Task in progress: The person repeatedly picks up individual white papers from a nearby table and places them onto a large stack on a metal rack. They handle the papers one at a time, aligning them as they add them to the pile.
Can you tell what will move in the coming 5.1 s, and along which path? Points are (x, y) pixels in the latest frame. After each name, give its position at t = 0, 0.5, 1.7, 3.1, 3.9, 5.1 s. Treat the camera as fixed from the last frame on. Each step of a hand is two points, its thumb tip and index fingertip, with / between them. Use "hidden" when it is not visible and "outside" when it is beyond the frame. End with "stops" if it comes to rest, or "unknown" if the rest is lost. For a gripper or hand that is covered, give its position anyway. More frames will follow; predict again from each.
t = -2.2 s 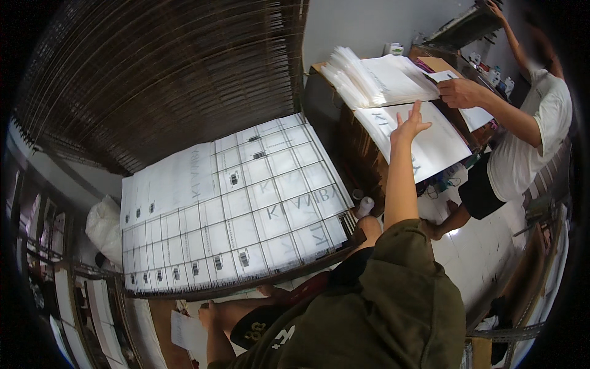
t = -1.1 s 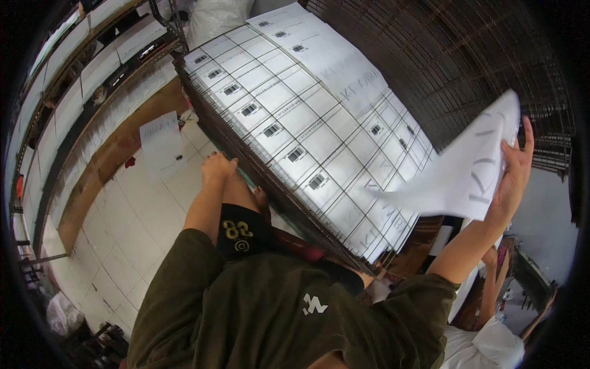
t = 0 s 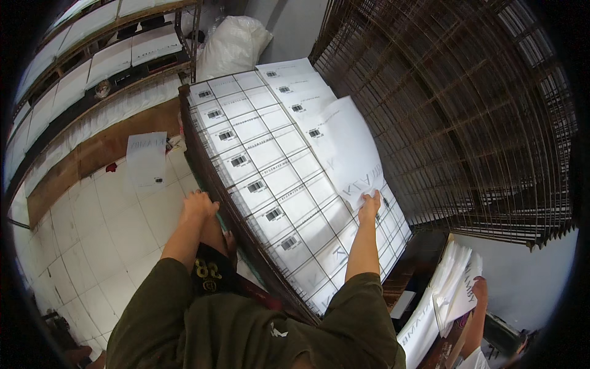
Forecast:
right hand: (364, 196)/(376, 189) (365, 190)/(376, 183) (359, 255)/(367, 248) (339, 307)/(364, 305) stops

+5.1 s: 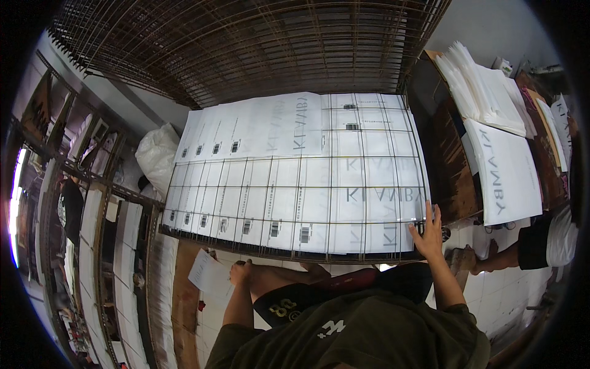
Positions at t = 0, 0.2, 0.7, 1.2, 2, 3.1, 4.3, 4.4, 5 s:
left hand: (249, 262)/(244, 264) (249, 261)/(244, 263) (249, 261)/(243, 263) (248, 261)/(242, 264) (247, 261)/(242, 263) (339, 277)/(339, 273) stops

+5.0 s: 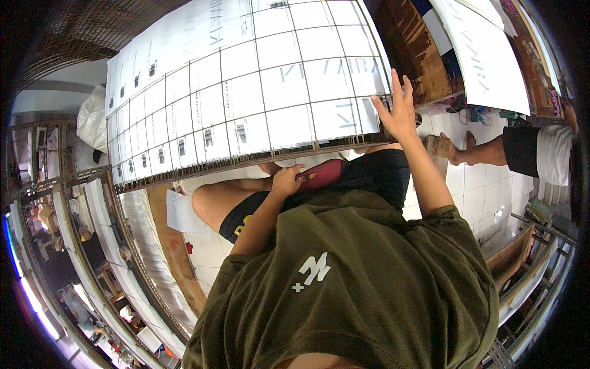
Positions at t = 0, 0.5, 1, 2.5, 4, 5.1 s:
white printed KLAMBY sheet: hidden hidden hidden hidden (153, 40) (218, 23)
left hand: (299, 178)/(302, 167) (299, 176)/(300, 171) (301, 181)/(302, 171) (303, 179)/(301, 166) (270, 226)/(242, 206) unknown
right hand: (375, 97)/(396, 70) (376, 97)/(396, 70) (375, 98)/(395, 72) (521, 38)/(517, 59) unknown

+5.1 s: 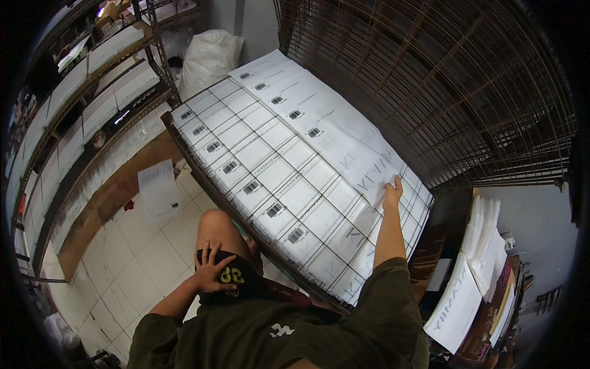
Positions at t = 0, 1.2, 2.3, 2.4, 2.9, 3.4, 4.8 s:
white printed KLAMBY sheet: hidden hidden hidden hidden (489, 294) (428, 233) (372, 168)
right hand: (385, 184)/(395, 175) (378, 185)/(381, 182) (481, 269)/(472, 288) (487, 291)/(468, 309) (485, 255)/(500, 261) (463, 188)/(448, 155) (400, 197)/(409, 188)

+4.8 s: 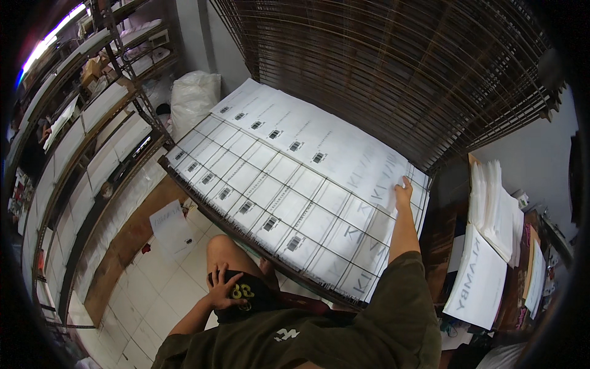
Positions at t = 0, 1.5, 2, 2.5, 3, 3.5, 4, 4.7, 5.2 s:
white printed KLAMBY sheet: hidden hidden hidden hidden hidden (504, 249) (397, 216) (382, 167) (377, 178)
right hand: (395, 186)/(402, 175) (407, 247)/(422, 239) (404, 246)/(415, 241) (456, 248)/(465, 245) (518, 264)/(506, 279) (497, 209)/(512, 216) (433, 156)/(419, 137) (420, 202)/(425, 184) (412, 201)/(417, 190)

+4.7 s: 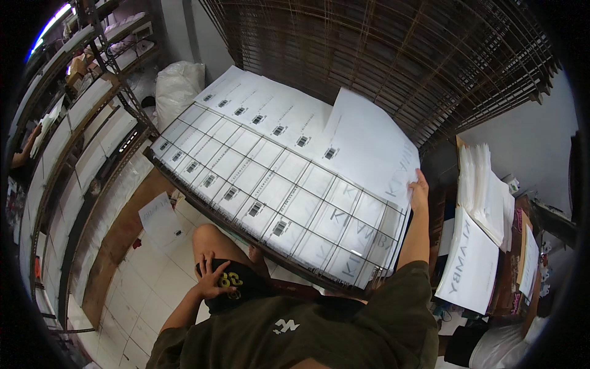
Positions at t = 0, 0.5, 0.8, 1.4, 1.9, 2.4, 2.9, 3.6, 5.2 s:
white printed KLAMBY sheet: (371, 150) (366, 162) stops
left hand: (236, 294)/(229, 264) (236, 292)/(229, 264) (236, 293)/(229, 264) (235, 292)/(227, 263) (236, 294)/(228, 263) (234, 293)/(225, 262) (231, 290)/(225, 260) (231, 288)/(224, 259) (222, 235)/(209, 228)
right hand: (410, 186)/(415, 168) (402, 185)/(407, 174) (401, 186)/(406, 174) (400, 229)/(410, 219) (389, 245)/(402, 235) (390, 245)/(403, 237) (394, 249)/(405, 241) (508, 249)/(497, 266) (218, 91)/(221, 69)

